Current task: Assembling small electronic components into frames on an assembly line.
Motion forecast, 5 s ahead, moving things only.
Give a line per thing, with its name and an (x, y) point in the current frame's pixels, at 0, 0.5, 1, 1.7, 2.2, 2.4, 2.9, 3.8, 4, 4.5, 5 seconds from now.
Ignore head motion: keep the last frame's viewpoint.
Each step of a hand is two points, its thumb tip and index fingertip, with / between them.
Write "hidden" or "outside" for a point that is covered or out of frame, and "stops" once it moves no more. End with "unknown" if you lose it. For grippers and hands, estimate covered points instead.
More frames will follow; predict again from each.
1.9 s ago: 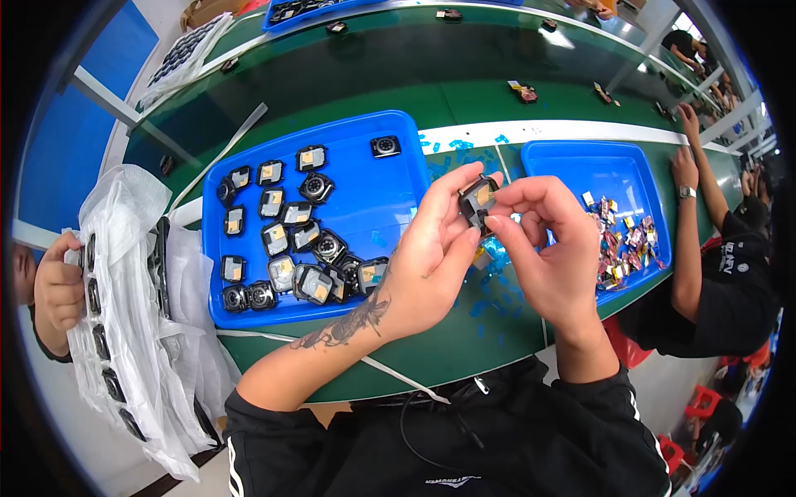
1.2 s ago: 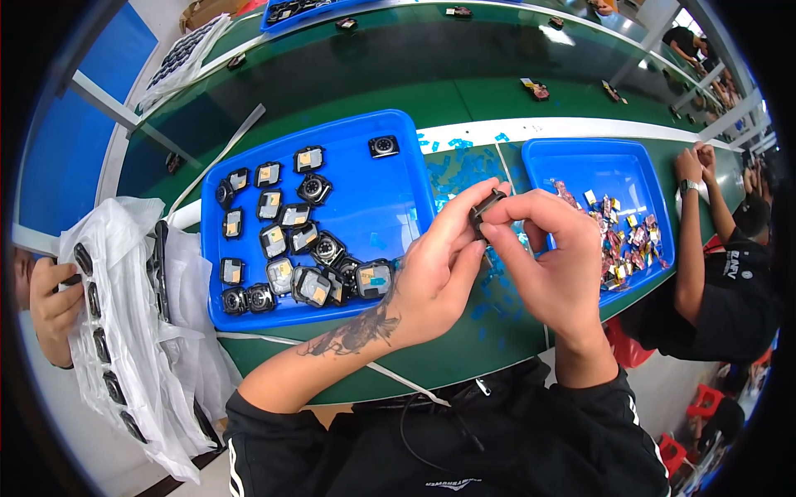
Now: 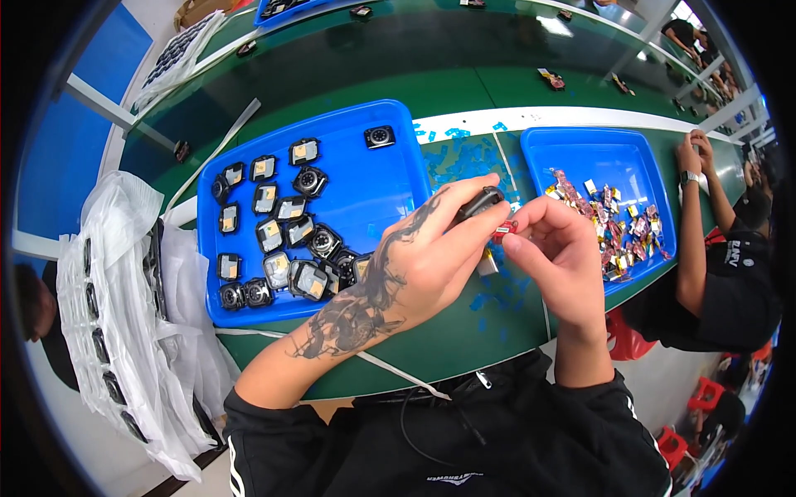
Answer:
black smartwatch case: (480, 204) (500, 223) (484, 240) (484, 220) (443, 221) (415, 209) (464, 85) (535, 79) stops
red circuit board with battery: (504, 230) (513, 248) (493, 245) (490, 226) (441, 228) (417, 217) (459, 81) (533, 76) stops
black smartwatch case: (298, 230) (298, 230) (298, 230) (298, 230) (298, 230) (298, 230) (294, 210) (470, 216) (447, 214) (427, 180) (437, 206)
left hand: (473, 233)/(504, 203) (486, 262)/(506, 238) (489, 267)/(497, 253) (485, 247)/(499, 188) (486, 230)/(488, 184) (475, 216)/(457, 148) (305, 251)/(314, 206) (470, 252)/(474, 168) (449, 208)/(455, 202) (441, 188)/(437, 153) (452, 221)/(467, 207)
right hand: (508, 242)/(510, 229) (525, 241)/(529, 242) (516, 244)/(523, 223) (504, 240)/(529, 202) (496, 226)/(505, 184) (490, 201)/(493, 149) (469, 86)/(479, 66) (475, 236)/(467, 228) (493, 246)/(502, 230) (587, 196)/(592, 185) (622, 197)/(626, 180)

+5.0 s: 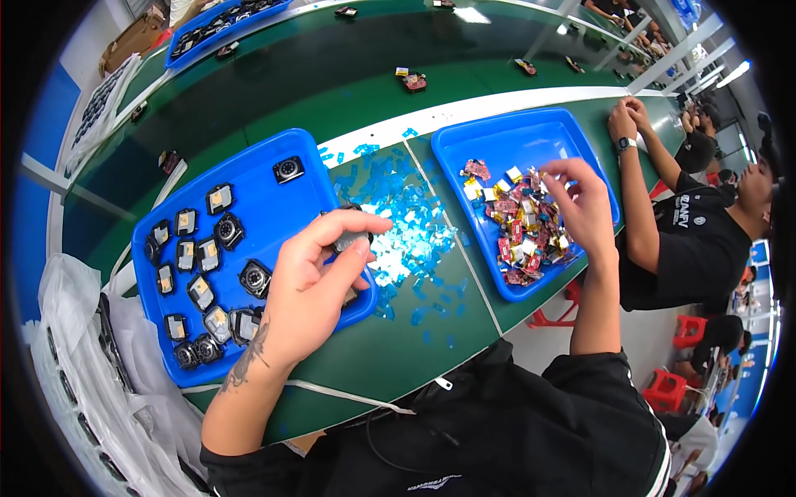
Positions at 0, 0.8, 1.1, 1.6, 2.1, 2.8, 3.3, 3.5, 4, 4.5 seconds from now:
black smartwatch case: (348, 236) (348, 234) (349, 234) (366, 244) (365, 255) (379, 269) (370, 233) (380, 233) (388, 237) (402, 249)
red circuit board with battery: hidden (565, 169) (537, 198) (412, 266) (411, 287) (413, 286) (413, 258) (393, 261) (387, 268) (400, 284)
left hand: (367, 247)/(382, 228) (377, 256)/(388, 239) (391, 263)/(397, 239) (416, 283)/(412, 262) (410, 271)/(416, 264) (424, 282)/(428, 276) (380, 257)/(381, 189) (390, 261)/(387, 200) (391, 267)/(393, 210) (396, 278)/(402, 226)
right hand: (553, 177)/(554, 160) (561, 155)/(557, 149) (538, 186)/(543, 182) (429, 259)/(434, 249) (437, 237)/(426, 221) (427, 269)/(412, 259) (438, 256)/(426, 234) (414, 245)/(405, 227) (406, 251)/(403, 243) (414, 261)/(430, 257)

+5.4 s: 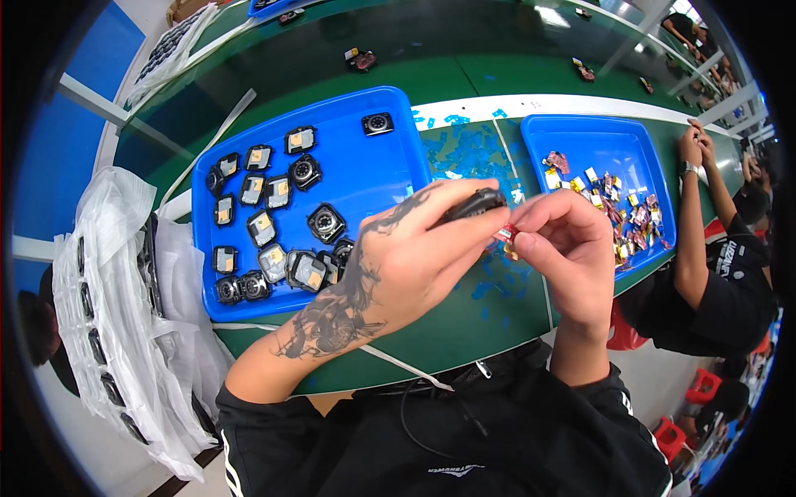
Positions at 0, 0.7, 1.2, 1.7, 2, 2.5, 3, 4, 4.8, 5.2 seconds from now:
black smartwatch case: (475, 206) (486, 211) (481, 213) (476, 207) (465, 203) (468, 79) (511, 72) stops
red circuit board with battery: (506, 236) (484, 221) (479, 223) (471, 218) (458, 212) (463, 77) (508, 68) stops
black smartwatch case: (326, 222) (326, 222) (326, 222) (326, 222) (326, 222) (322, 212) (437, 175) (446, 194) (452, 201) (450, 200)
red circuit board with battery: hidden hidden hidden hidden hidden hidden hidden (559, 186) (495, 223) (498, 237)
left hand: (476, 235)/(501, 209) (478, 243)/(499, 187) (476, 240)/(496, 190) (473, 228)/(489, 171) (464, 224)/(469, 163) (336, 230)/(342, 199) (417, 202)/(434, 186) (443, 191)/(448, 162) (485, 241)/(484, 224) (482, 237)/(482, 219)
right hand: (514, 240)/(521, 224) (501, 222)/(521, 196) (495, 223)/(513, 187) (486, 221)/(507, 175) (483, 220)/(491, 176) (471, 83)/(478, 62) (449, 176)/(430, 183) (562, 203)/(564, 192) (499, 221)/(509, 212) (494, 205)/(500, 199)

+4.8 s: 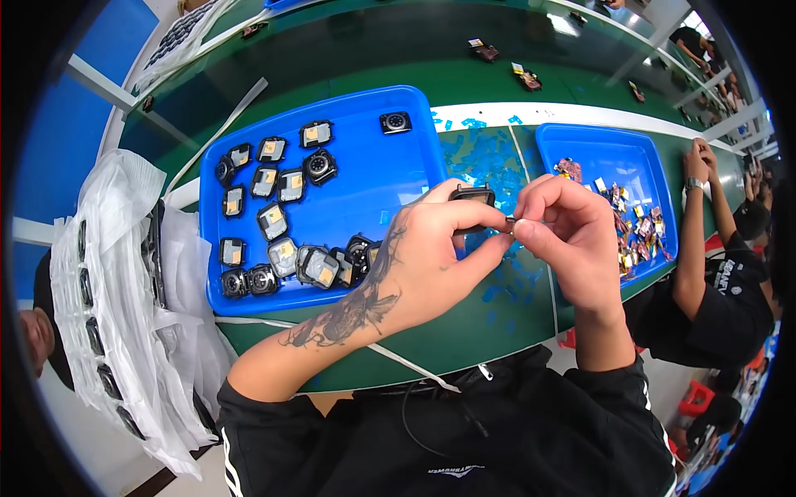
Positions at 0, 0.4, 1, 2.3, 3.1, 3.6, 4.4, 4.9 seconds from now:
black smartwatch case: (471, 204) (470, 202) (462, 208) (469, 218) (488, 199) (500, 203) (503, 213) (502, 185)
red circuit board with battery: (512, 227) (514, 242) (508, 233) (508, 235) (502, 229) (496, 233) (516, 250) (508, 229)
left hand: (501, 245)/(500, 228) (498, 241)/(499, 223) (497, 234)/(494, 229) (495, 250)/(493, 237) (478, 225)/(487, 160) (491, 239)/(504, 173) (494, 238)/(502, 169) (483, 235)/(516, 197)
right hand: (517, 226)/(527, 218) (513, 209)/(518, 204) (532, 225)/(536, 216) (522, 248)/(530, 239) (513, 223)/(509, 205) (507, 226)/(507, 215) (537, 215)/(552, 198) (521, 240)/(522, 217)

